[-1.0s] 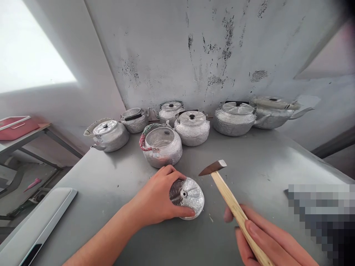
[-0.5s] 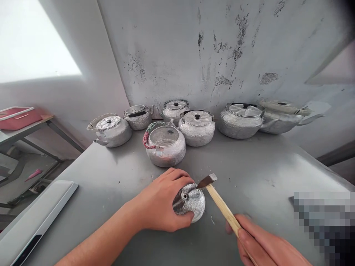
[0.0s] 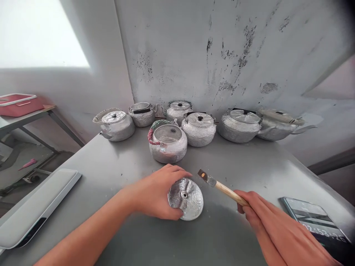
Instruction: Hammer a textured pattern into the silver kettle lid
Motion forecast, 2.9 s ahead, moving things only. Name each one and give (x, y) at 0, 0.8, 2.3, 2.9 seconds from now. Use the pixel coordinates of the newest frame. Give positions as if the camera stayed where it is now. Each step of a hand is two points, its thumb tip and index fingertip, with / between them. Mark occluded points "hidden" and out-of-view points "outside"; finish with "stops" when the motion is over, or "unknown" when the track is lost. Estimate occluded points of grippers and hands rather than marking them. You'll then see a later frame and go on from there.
wooden-handled hammer: (242, 200) (254, 191) (245, 186) (248, 186)
left hand: (182, 216)/(197, 179) (187, 214)/(192, 174) (189, 213)/(185, 185) (189, 213)/(186, 185)
right hand: (246, 218)/(235, 196) (225, 170)/(237, 198) stops

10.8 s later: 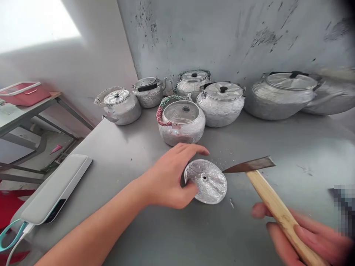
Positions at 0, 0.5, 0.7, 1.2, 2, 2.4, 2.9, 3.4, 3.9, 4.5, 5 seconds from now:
round silver kettle lid with center hole: (206, 181) (203, 168) (207, 164) (204, 161) (196, 170) (197, 164) (199, 161) (198, 161) (199, 161) (200, 166) (199, 161)
wooden-handled hammer: hidden outside outside (282, 168) (294, 179) (265, 173) (265, 169) (263, 173) (267, 174) (286, 171) (281, 171)
left hand: (188, 179)/(211, 157) (198, 202)/(219, 168) (207, 207)/(218, 168) (210, 207)/(208, 166) (195, 200)/(218, 160) (201, 203)/(218, 170) (206, 206)/(214, 173) (205, 205)/(214, 173) (206, 206)/(214, 175) (207, 218)/(217, 174) (211, 212)/(214, 163)

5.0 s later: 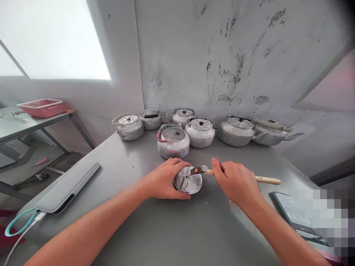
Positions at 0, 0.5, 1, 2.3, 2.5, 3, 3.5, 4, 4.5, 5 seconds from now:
round silver kettle lid with center hole: (188, 180) (188, 183) (188, 185) (190, 189) stops
left hand: (190, 200)/(193, 168) (190, 205)/(194, 168) (189, 204)/(194, 169) (188, 209)/(195, 170) stops

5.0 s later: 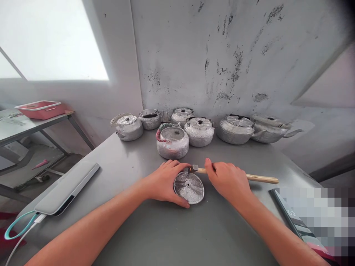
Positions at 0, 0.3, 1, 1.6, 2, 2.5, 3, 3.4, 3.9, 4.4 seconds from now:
round silver kettle lid with center hole: (189, 188) (189, 188) (187, 179) (186, 177) (186, 177) (187, 183) (188, 191) stops
left hand: (190, 209)/(193, 168) (189, 209)/(192, 168) (185, 199)/(194, 162) (186, 196)/(192, 161) (187, 197)/(190, 161) (188, 206)/(193, 168) (189, 214)/(194, 176) (191, 214)/(194, 177) (190, 212)/(192, 171) (190, 213)/(191, 177)
right hand: (208, 174)/(212, 170) (208, 173)/(212, 170) (216, 168)/(221, 167) (214, 167)/(220, 166) (214, 168)/(219, 166) (210, 171)/(214, 168) (210, 172)/(213, 168) (208, 175)/(210, 170) (207, 175)/(210, 171) (210, 176)/(215, 172)

